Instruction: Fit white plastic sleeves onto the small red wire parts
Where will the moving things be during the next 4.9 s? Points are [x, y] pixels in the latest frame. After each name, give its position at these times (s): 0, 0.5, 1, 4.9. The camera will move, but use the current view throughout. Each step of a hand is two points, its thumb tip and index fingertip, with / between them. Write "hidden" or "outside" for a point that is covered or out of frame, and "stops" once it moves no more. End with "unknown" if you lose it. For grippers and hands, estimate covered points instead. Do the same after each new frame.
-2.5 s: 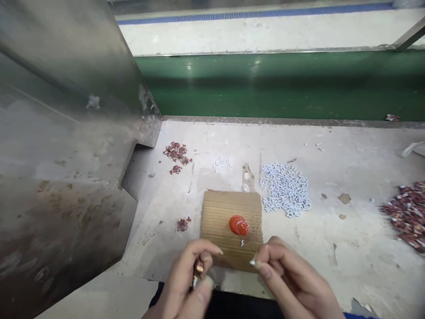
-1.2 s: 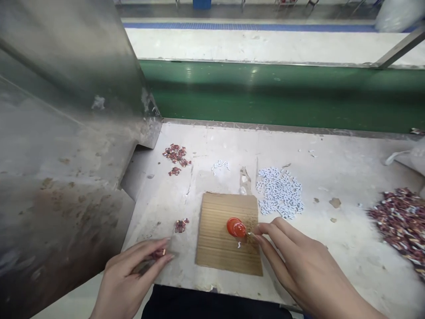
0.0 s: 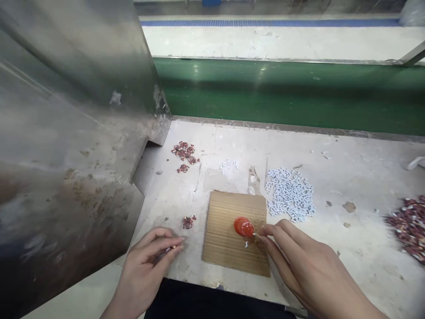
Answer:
small red wire part: [169, 250] [207, 275] [236, 288] [235, 312]
white plastic sleeve: [255, 235] [265, 264] [265, 270] hidden
left hand: [179, 247]/[183, 246] [208, 282]/[205, 280] [239, 308]/[233, 297] outside
right hand: [264, 240]/[261, 242] [271, 258]/[268, 273] [271, 267]/[267, 279] unknown

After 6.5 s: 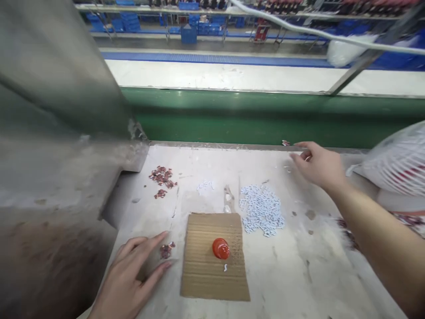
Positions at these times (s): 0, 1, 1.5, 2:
small red wire part: [166, 251] hidden hidden [184, 303]
white plastic sleeve: hidden [272, 285] [252, 293] [234, 300]
left hand: [164, 259]/[167, 237] [186, 303]/[192, 284] outside [191, 302]/[197, 275]
right hand: [294, 153]/[293, 155] [270, 274]/[270, 292] unknown

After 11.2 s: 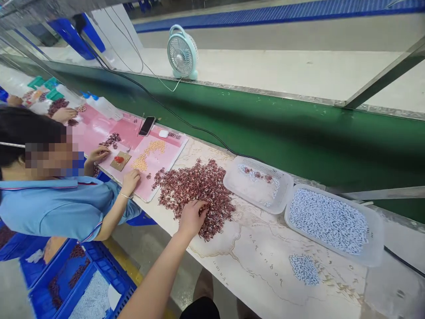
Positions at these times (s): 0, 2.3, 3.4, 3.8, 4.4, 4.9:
left hand: [208, 208]/[206, 203] [205, 220]/[198, 210] [215, 212]/[212, 205] [209, 206]/[210, 204] [205, 205]/[206, 203] [213, 201]/[216, 198]

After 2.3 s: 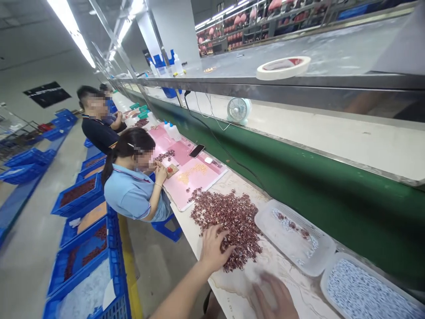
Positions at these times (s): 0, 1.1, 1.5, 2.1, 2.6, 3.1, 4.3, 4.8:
handful of red wire parts: hidden [249, 254] [249, 252] [243, 251] [250, 249] outside hidden hidden
left hand: [233, 247]/[228, 234] [244, 243]/[241, 236] [240, 234]/[240, 234] [237, 231]/[238, 231] [248, 230]/[250, 229] outside unknown
right hand: [253, 276]/[258, 268] [257, 244]/[253, 239] [259, 239]/[254, 237] [245, 234]/[244, 233] [255, 235]/[255, 234] outside unknown

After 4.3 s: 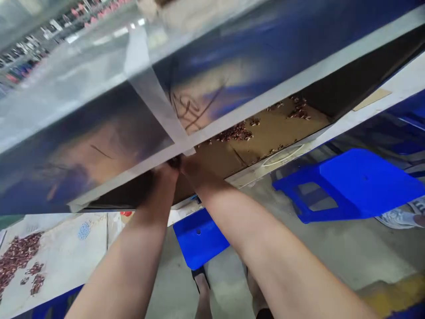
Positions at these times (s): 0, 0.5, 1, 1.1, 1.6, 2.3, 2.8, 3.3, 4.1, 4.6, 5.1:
handful of red wire parts: hidden hidden hidden hidden hidden hidden hidden [48, 260] [47, 249] [50, 248] [39, 248]

